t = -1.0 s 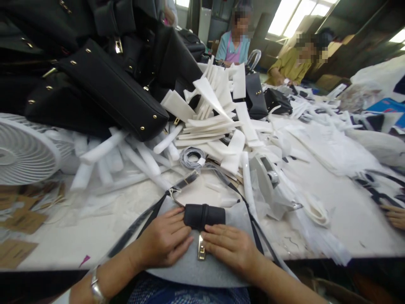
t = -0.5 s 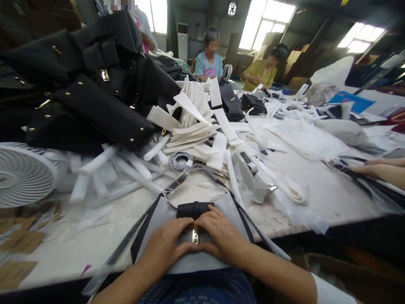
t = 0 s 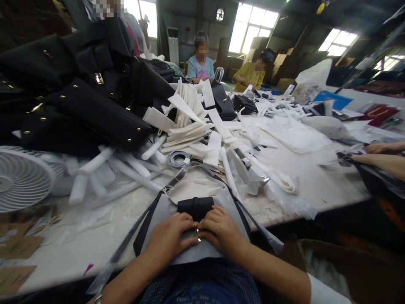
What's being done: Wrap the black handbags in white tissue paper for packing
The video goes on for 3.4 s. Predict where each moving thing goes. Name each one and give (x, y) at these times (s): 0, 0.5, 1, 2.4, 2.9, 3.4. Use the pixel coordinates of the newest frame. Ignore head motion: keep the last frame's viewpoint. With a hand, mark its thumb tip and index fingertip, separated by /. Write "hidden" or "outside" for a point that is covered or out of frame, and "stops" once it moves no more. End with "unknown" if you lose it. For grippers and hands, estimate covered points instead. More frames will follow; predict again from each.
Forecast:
black handbag with tissue-covered flap: (193, 226) (192, 226) (193, 228) (189, 207) (188, 210) (186, 212)
white foam tube: (228, 173) (228, 173) (228, 173) (228, 173) (222, 168) (239, 158)
right hand: (198, 234)/(199, 231) (196, 233)/(195, 230) (209, 233)/(206, 216) (208, 214)/(205, 199) (223, 172)/(229, 174) (277, 204)/(284, 184)

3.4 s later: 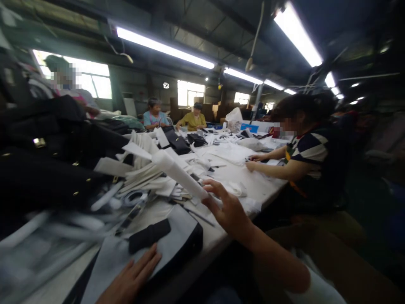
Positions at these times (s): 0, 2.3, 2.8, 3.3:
flat white foam pad: hidden (167, 181) (160, 182) (153, 251)
right hand: (204, 199)/(203, 184) (179, 193)/(171, 187) (170, 178)/(165, 177) (155, 267)/(146, 254)

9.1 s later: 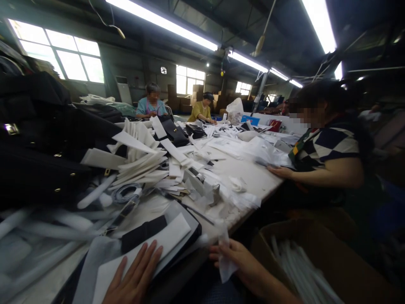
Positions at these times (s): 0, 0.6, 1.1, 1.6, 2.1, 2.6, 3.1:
black handbag with tissue-covered flap: (142, 258) (132, 270) (138, 250) (113, 229) (108, 227) (109, 230) (114, 232)
white foam tube: (197, 245) (186, 248) (163, 233) (112, 227) (107, 225) (105, 231) (112, 232)
flat white foam pad: (144, 258) (140, 256) (127, 237) hidden hidden hidden hidden
small translucent tissue strip: (225, 258) (186, 294) (182, 278) (164, 251) (155, 238) hidden hidden
left hand: (133, 280)/(162, 252) (140, 281)/(155, 249) (114, 281)/(118, 244) (103, 263)/(81, 236) (99, 264)/(74, 236) (96, 267)/(71, 239) (99, 268)/(77, 239)
right hand: (219, 241)/(214, 244) (190, 262)/(184, 258) (182, 255)/(176, 255) unknown

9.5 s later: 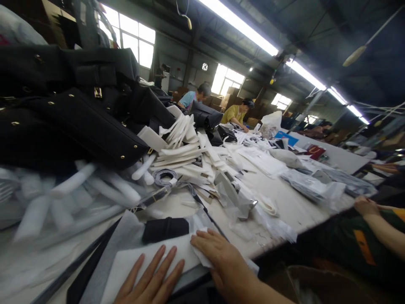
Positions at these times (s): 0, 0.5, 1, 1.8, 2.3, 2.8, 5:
small translucent tissue strip: (201, 241) (201, 253) (204, 256) (206, 265) (205, 260) (205, 259) (193, 233)
right hand: (213, 272)/(189, 242) (202, 280)/(192, 256) (203, 283)/(194, 261) outside outside outside (193, 229)/(193, 230)

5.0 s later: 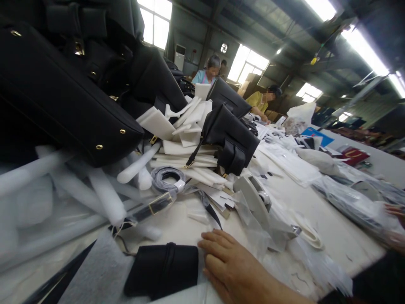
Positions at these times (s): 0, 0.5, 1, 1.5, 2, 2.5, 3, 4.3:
small translucent tissue strip: (204, 274) (206, 281) outside outside outside outside outside outside
right hand: (204, 269)/(203, 268) (212, 277)/(207, 276) outside outside outside outside outside outside

